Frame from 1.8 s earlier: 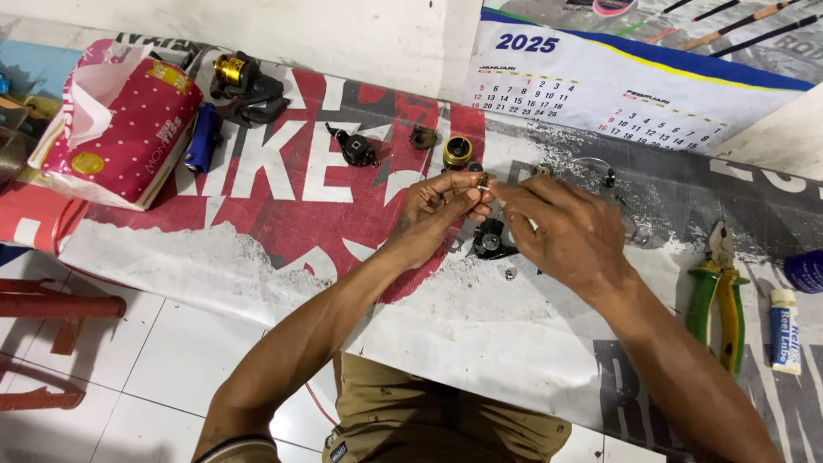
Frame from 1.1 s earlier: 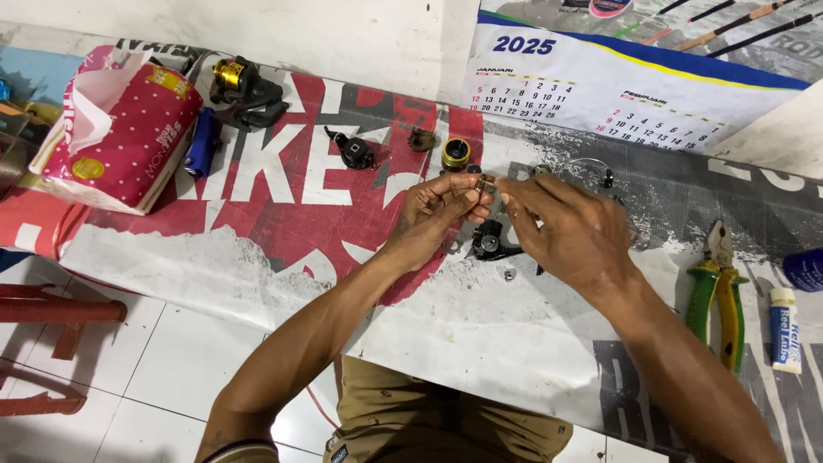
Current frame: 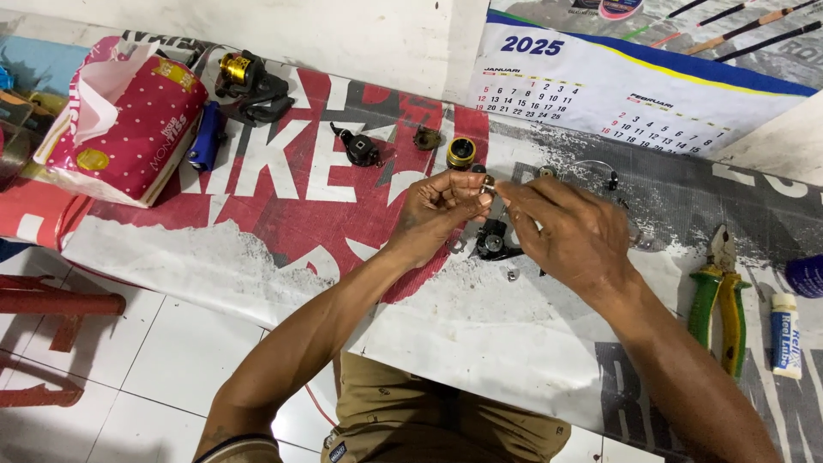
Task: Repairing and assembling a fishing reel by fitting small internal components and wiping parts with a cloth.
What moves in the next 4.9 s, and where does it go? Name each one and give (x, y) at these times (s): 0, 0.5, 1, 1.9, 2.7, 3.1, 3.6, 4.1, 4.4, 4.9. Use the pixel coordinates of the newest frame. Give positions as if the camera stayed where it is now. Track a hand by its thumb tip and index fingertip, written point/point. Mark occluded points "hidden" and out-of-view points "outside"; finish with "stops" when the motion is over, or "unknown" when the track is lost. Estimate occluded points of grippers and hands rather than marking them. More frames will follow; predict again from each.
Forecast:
right hand: (517, 202)/(504, 200) (520, 202)/(507, 200) (520, 200)/(498, 189) (522, 195)/(496, 185) (522, 198)/(499, 189) (524, 199)/(501, 190) (518, 205)/(499, 198) (523, 200)/(505, 193) stops

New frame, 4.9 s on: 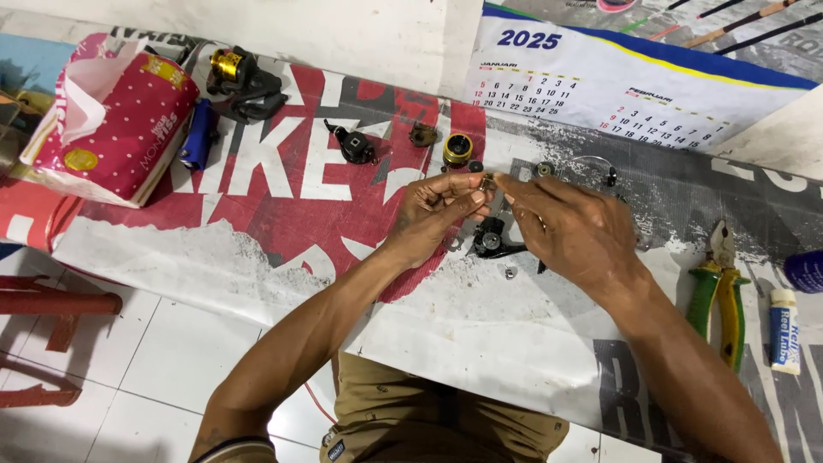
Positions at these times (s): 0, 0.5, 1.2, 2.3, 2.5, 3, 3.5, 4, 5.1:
right hand: (525, 201)/(500, 190) (522, 198)/(501, 190) (520, 200)/(500, 190) (520, 197)/(502, 192) (522, 198)/(502, 191) (517, 204)/(501, 196) (517, 204)/(507, 207) stops

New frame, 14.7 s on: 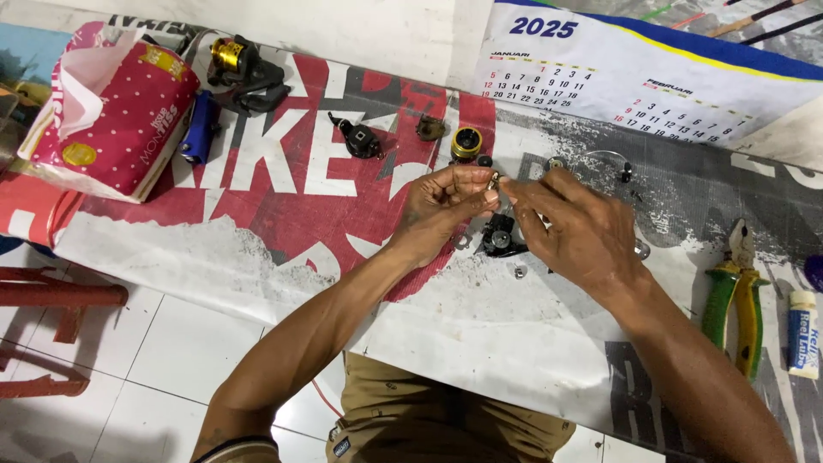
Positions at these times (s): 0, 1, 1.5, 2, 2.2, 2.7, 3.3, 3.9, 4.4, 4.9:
right hand: (528, 201)/(507, 199) (530, 202)/(515, 201) (531, 205)/(515, 207) (529, 197)/(507, 194) (525, 196)/(509, 193) (525, 192)/(516, 198) (524, 199)/(514, 204) (520, 202)/(522, 210) (523, 203)/(513, 205) (524, 197)/(511, 196)

